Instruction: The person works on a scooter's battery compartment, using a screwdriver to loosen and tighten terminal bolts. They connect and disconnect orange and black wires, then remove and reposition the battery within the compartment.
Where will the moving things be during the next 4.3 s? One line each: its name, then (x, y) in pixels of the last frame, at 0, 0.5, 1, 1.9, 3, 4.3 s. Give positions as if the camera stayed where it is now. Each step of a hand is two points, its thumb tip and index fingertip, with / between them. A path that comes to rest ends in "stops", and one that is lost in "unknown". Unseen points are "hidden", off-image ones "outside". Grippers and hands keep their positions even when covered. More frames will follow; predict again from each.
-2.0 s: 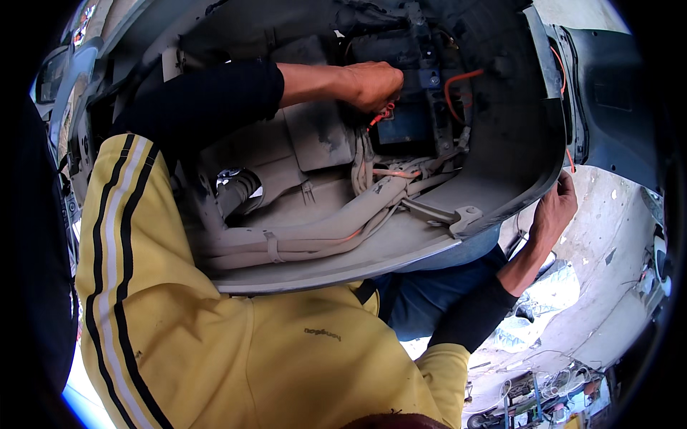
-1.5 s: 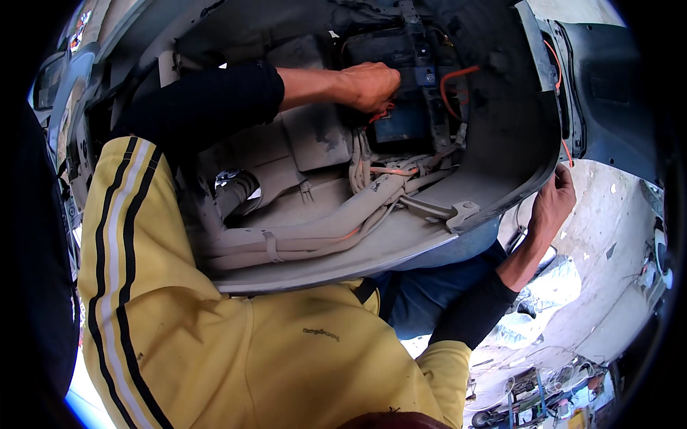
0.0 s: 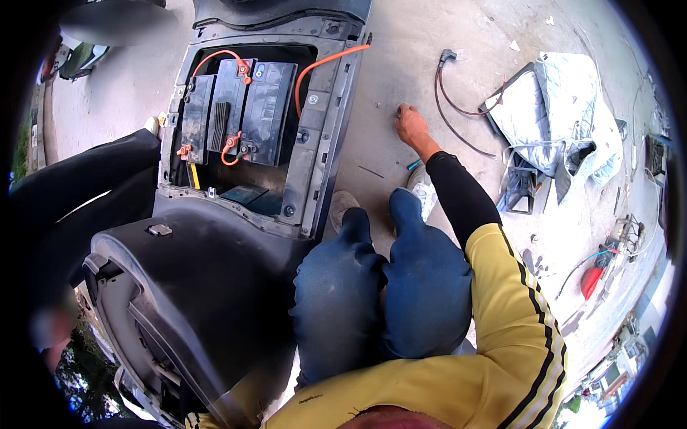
orange battery wire with red terminal: hidden (256, 270) (221, 278) (206, 335) (205, 332) (207, 281)
left hand: (213, 275)/(214, 273) (247, 259)/(242, 253) (202, 270)/(204, 260) (170, 319)/(180, 309) (171, 322)/(175, 306) (175, 264)/(175, 257)
right hand: (398, 120)/(401, 111) (426, 104)/(427, 105) (453, 119)/(432, 96) (177, 334)/(171, 327) (174, 330)/(169, 321) (214, 312)/(194, 272)

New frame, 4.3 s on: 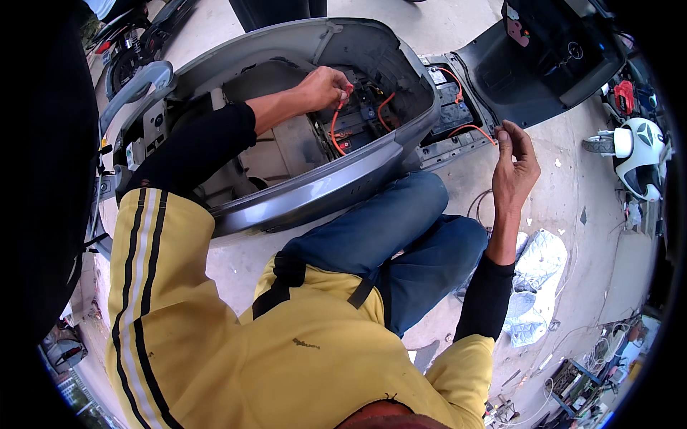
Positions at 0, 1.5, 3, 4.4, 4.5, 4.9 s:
orange battery wire with red terminal: (334, 124) hidden (337, 134) (343, 144) stops
long screwdriver with dark green handle: hidden hidden (370, 97) (367, 105) (367, 106) (358, 109)
left hand: (341, 94)/(344, 93) (320, 133)/(320, 132) (339, 125)/(341, 125) (347, 136)/(352, 139) stops
right hand: (501, 129)/(502, 122) (427, 254)/(433, 256) (390, 102)/(381, 84) (380, 105)/(374, 92) (380, 107)/(374, 91) (370, 109)/(359, 99)

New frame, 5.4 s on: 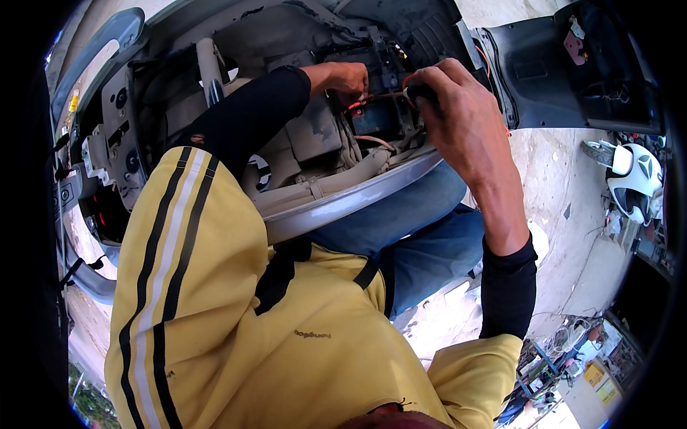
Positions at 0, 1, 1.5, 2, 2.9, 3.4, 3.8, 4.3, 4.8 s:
long screwdriver with dark green handle: (412, 93) (388, 91) (386, 90) hidden hidden hidden hidden hidden (367, 85)
right hand: (430, 99)/(422, 81) (402, 98)/(396, 79) (397, 94)/(394, 77) (381, 85)/(385, 72) (392, 97)/(402, 81) (363, 89)/(375, 71) (383, 90)/(400, 78) (366, 95)/(375, 79) (362, 88)/(375, 74)

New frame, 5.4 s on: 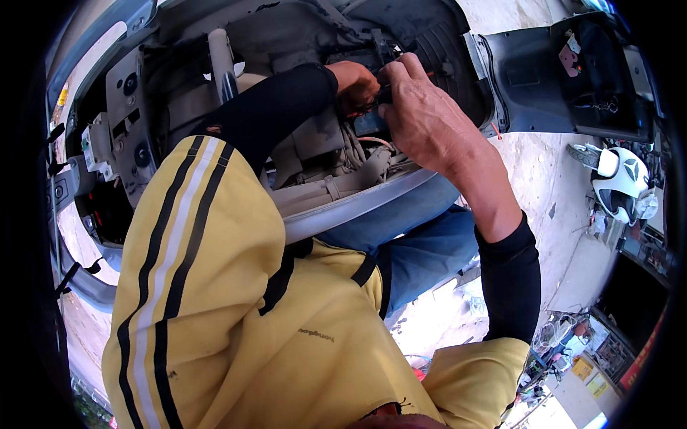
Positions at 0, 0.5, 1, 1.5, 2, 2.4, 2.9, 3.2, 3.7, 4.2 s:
long screwdriver with dark green handle: (384, 92) (382, 96) (379, 99) (395, 98) (397, 99) (400, 100) hidden hidden hidden hidden
left hand: (364, 104)/(364, 103) (366, 104)/(362, 103) (366, 100)/(360, 101) (365, 107)/(364, 107) (349, 113)/(353, 106) (357, 118)/(358, 111) (357, 112)/(365, 106) (360, 112)/(357, 111) (353, 114)/(356, 107) (420, 66)/(410, 58)
right hand: (382, 99)/(394, 84) (403, 102)/(409, 82) (382, 100)/(393, 84) (396, 103)/(402, 83) (397, 105)/(406, 89) (404, 105)/(415, 91) (396, 102)/(400, 81) (392, 102)/(402, 89) (394, 109)/(398, 91) (393, 95)/(396, 86)

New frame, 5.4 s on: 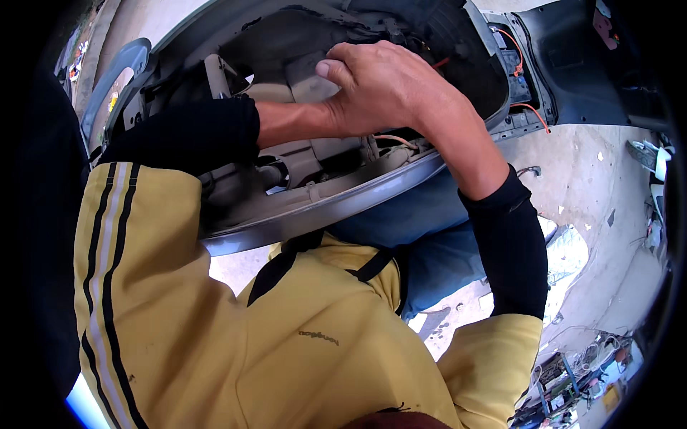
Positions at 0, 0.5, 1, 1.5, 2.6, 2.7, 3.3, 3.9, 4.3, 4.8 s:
long screwdriver with dark green handle: hidden hidden hidden hidden (571, 224) (564, 211) (563, 212) (562, 214) (562, 212) (559, 197)
left hand: (416, 115)/(422, 90) (411, 107)/(419, 95) (353, 88)/(355, 80) (371, 102)/(387, 98) (309, 104)/(333, 84) (309, 111)/(328, 89) (314, 118)/(328, 94) (317, 139)/(326, 108) (319, 138)/(325, 107) (318, 129)/(341, 97)
right hand: (323, 74)/(331, 54) (348, 36)/(370, 47) (406, 64)/(408, 68) (394, 64)/(413, 69) (562, 224)/(554, 215) (561, 221)/(550, 208) (557, 216)/(550, 207) (555, 219)/(550, 210) (554, 217)/(549, 207) (554, 202)/(547, 191)

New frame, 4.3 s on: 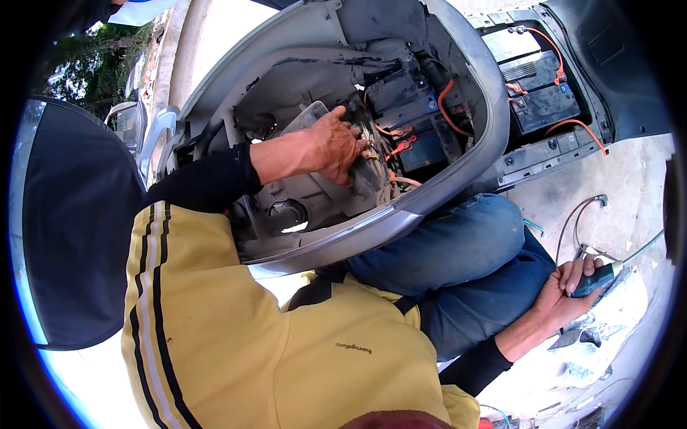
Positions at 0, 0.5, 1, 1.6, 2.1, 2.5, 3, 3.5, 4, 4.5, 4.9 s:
long screwdriver with dark green handle: (612, 270) (612, 250) (617, 244) (614, 261) (614, 256) (618, 258) (617, 253) (619, 255) (618, 252) stops
left hand: (344, 179)/(353, 146) (343, 170)/(364, 137) (289, 188)/(288, 153) (358, 152)/(340, 87) (357, 151)/(345, 87) (353, 168)/(375, 138) (348, 177)/(388, 157) (348, 174)/(377, 154) (349, 170)/(379, 152) (331, 154)/(362, 125) (335, 152)/(365, 116)
right hand: (602, 276)/(597, 264) (605, 256)/(598, 242) (607, 249)/(601, 236) (607, 267)/(600, 252) (606, 263)/(600, 249) (611, 265)/(602, 253) (610, 262)/(602, 252) (611, 264)/(603, 252) (611, 263)/(602, 250) (607, 265)/(599, 255) (607, 264)/(598, 255)

